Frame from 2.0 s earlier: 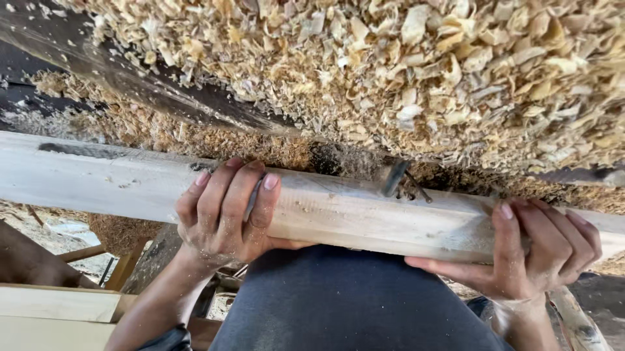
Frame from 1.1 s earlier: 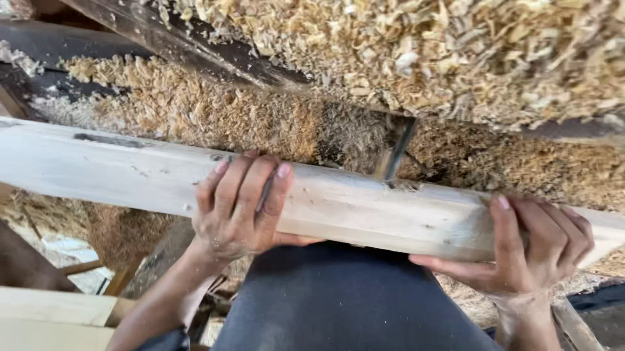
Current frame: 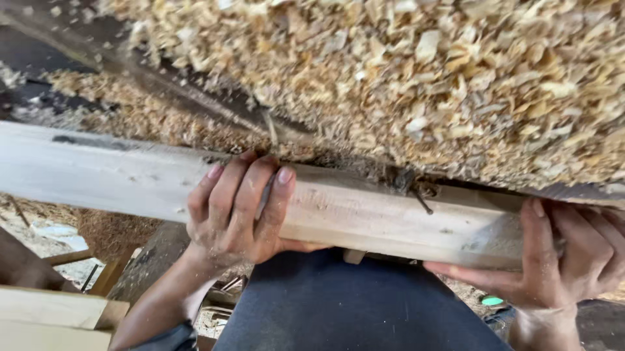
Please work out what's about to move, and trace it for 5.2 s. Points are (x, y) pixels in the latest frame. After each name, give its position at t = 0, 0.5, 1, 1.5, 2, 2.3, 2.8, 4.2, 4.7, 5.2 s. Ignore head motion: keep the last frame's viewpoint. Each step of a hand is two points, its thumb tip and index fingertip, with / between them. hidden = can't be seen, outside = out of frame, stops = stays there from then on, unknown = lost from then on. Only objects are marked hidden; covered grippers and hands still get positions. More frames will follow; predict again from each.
long pale wooden plank with slots: (308, 205) (309, 203) (315, 201) (311, 180) (314, 200) (321, 201) (318, 194) (320, 209) (325, 208) (333, 204)
left hand: (330, 231)/(286, 146) (319, 234)/(286, 163) (318, 235)/(289, 165) (343, 236)/(305, 141) (324, 241)/(297, 173) (326, 238)/(301, 167) (332, 235)/(299, 155) (332, 247)/(297, 174) (331, 252)/(308, 182) (333, 235)/(316, 171)
right hand: (448, 252)/(532, 192) (434, 244)/(519, 182) (448, 248)/(526, 184) (442, 241)/(546, 181) (445, 248)/(529, 199) (447, 248)/(532, 195) (453, 243)/(539, 184) (458, 244)/(554, 192) (447, 256)/(533, 204) (472, 251)/(553, 203)

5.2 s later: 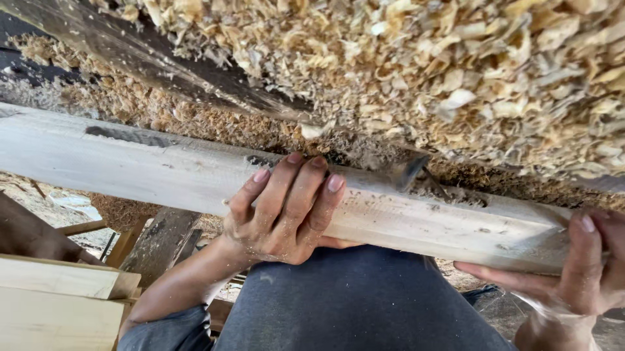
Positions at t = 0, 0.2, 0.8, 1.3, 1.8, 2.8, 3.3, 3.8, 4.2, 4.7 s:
long pale wooden plank with slots: (347, 210) (347, 212) (352, 197) (359, 200) (359, 195) (303, 203) (310, 197) (307, 193) (294, 185) (308, 204)
left hand: (346, 241)/(334, 175) (344, 245)/(332, 177) (358, 244)/(334, 168) (350, 237)/(342, 169) (360, 235)/(349, 153) (310, 237)/(274, 161) (313, 233)/(284, 156) (312, 229)/(282, 148) (315, 231)/(275, 142) (315, 243)/(286, 171)
right hand: (486, 268)/(580, 227) (490, 257)/(583, 221) (479, 249)/(580, 211) (475, 251)/(585, 209) (480, 255)/(595, 206) (441, 249)/(532, 207) (446, 249)/(538, 199) (451, 253)/(543, 199) (447, 245)/(539, 184) (448, 256)/(534, 215)

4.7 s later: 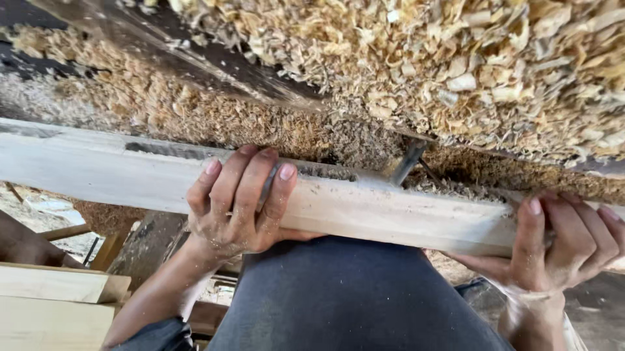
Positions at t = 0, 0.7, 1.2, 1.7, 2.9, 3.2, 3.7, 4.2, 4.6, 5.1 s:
long pale wooden plank with slots: (308, 201) (310, 202) (309, 210) (315, 205) (268, 202) (271, 197) (257, 230) (255, 241) (249, 219) (251, 229)
left hand: (317, 239)/(286, 167) (311, 240)/(286, 168) (326, 244)/(292, 169) (324, 241)/(294, 172) (399, 310)/(382, 275) (448, 322)/(479, 318) (276, 245)/(194, 250) (281, 253)/(193, 263) (322, 238)/(308, 277) (318, 240)/(312, 238)
right hand: (446, 248)/(528, 203) (456, 257)/(552, 207) (445, 254)/(538, 209) (458, 251)/(541, 206) (473, 265)/(528, 268) (491, 266)/(520, 260) (460, 255)/(544, 259) (452, 274)/(534, 275) (456, 270)/(532, 266) (444, 266)/(538, 245)

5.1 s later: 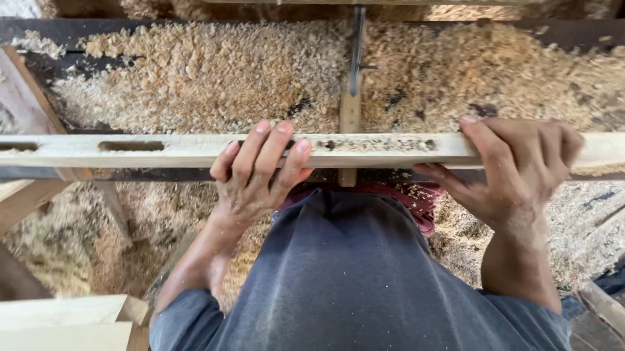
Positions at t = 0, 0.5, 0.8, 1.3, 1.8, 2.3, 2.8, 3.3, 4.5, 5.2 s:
long pale wooden plank with slots: (264, 151) (268, 144) (274, 138) (276, 135) (280, 132) (268, 107) (267, 130) (263, 135) (250, 149) (245, 128)
left hand: (315, 162)/(307, 138) (319, 160)/(309, 115) (328, 168)/(313, 107) (330, 161)/(312, 99) (326, 168)/(308, 103) (323, 161)/(293, 89) (311, 177)/(290, 104) (324, 182)/(306, 115) (306, 178)/(287, 112) (298, 183)/(280, 118)
right hand: (417, 170)/(470, 122) (424, 183)/(471, 118) (416, 186)/(458, 107) (429, 183)/(464, 107) (422, 182)/(461, 106) (384, 159)/(426, 68) (407, 198)/(453, 122) (419, 196)/(460, 121) (385, 193)/(430, 119) (393, 194)/(437, 122)

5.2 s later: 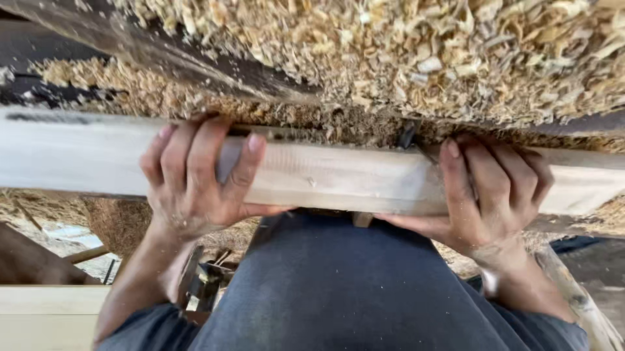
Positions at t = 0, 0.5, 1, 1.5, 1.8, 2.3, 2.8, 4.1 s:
long pale wooden plank with slots: (210, 163) (237, 182) (195, 169) (190, 212) (191, 167) (176, 177) (183, 172) (162, 243)
left hand: (280, 218)/(253, 155) (306, 218)/(286, 145) (276, 203)/(235, 125) (296, 246)/(234, 253) (439, 299)/(459, 271) (258, 259)/(122, 275) (140, 323)/(142, 302) (254, 227)/(217, 218)
right hand: (389, 229)/(451, 164) (420, 228)/(471, 160) (376, 222)/(439, 147) (421, 219)/(458, 209) (438, 219)/(452, 212) (418, 215)/(453, 209) (428, 213)/(464, 208) (487, 253)/(540, 252)

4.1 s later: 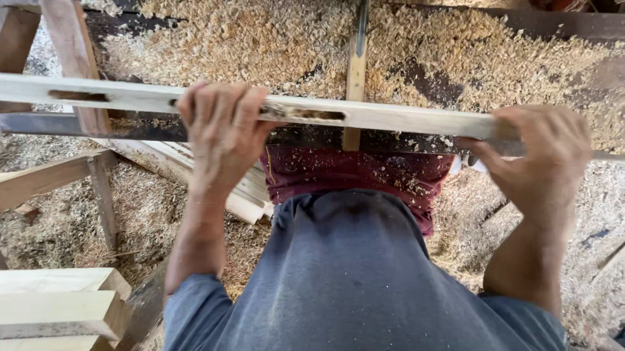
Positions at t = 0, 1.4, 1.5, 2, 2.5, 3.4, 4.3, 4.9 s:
long pale wooden plank with slots: (220, 103) (247, 73) (247, 69) (250, 62) (245, 50) (254, 62) (252, 62) (257, 66)
left hand: (284, 114)/(262, 89) (336, 130)/(322, 79) (340, 126)/(324, 73) (344, 112)/(327, 64) (341, 108)/(326, 54) (343, 112)/(329, 62) (345, 116)/(330, 66) (330, 102)/(334, 73)
right hand: (461, 131)/(496, 115) (435, 87)/(431, 83) (437, 84)/(432, 83) (439, 75)/(442, 79) (449, 60)/(449, 67) (444, 64)/(449, 76) (450, 69)/(454, 77) (466, 68)/(471, 80)

